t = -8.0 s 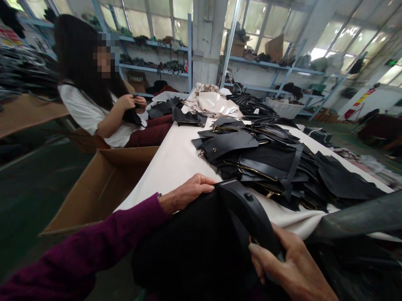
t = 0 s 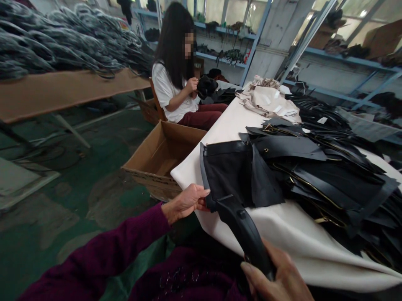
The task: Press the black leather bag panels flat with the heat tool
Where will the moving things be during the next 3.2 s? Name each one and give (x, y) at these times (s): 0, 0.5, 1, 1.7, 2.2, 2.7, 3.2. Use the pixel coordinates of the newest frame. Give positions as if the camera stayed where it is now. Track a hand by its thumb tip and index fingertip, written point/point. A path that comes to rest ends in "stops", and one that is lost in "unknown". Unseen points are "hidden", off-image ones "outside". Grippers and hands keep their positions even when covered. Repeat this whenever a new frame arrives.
black curved handheld heat tool: hidden (312, 240) (294, 245) (274, 250) (314, 239) (281, 208) (282, 196)
black leather-trimmed bag panel: (236, 176) (236, 181) (239, 181) (235, 184) (241, 189) (239, 182) (234, 179)
left hand: (214, 191)/(211, 199) (217, 203)/(217, 209) (232, 208)/(236, 209) (225, 216)/(229, 216) (231, 184)/(226, 185) (253, 190)/(252, 193) (251, 191)/(255, 172)

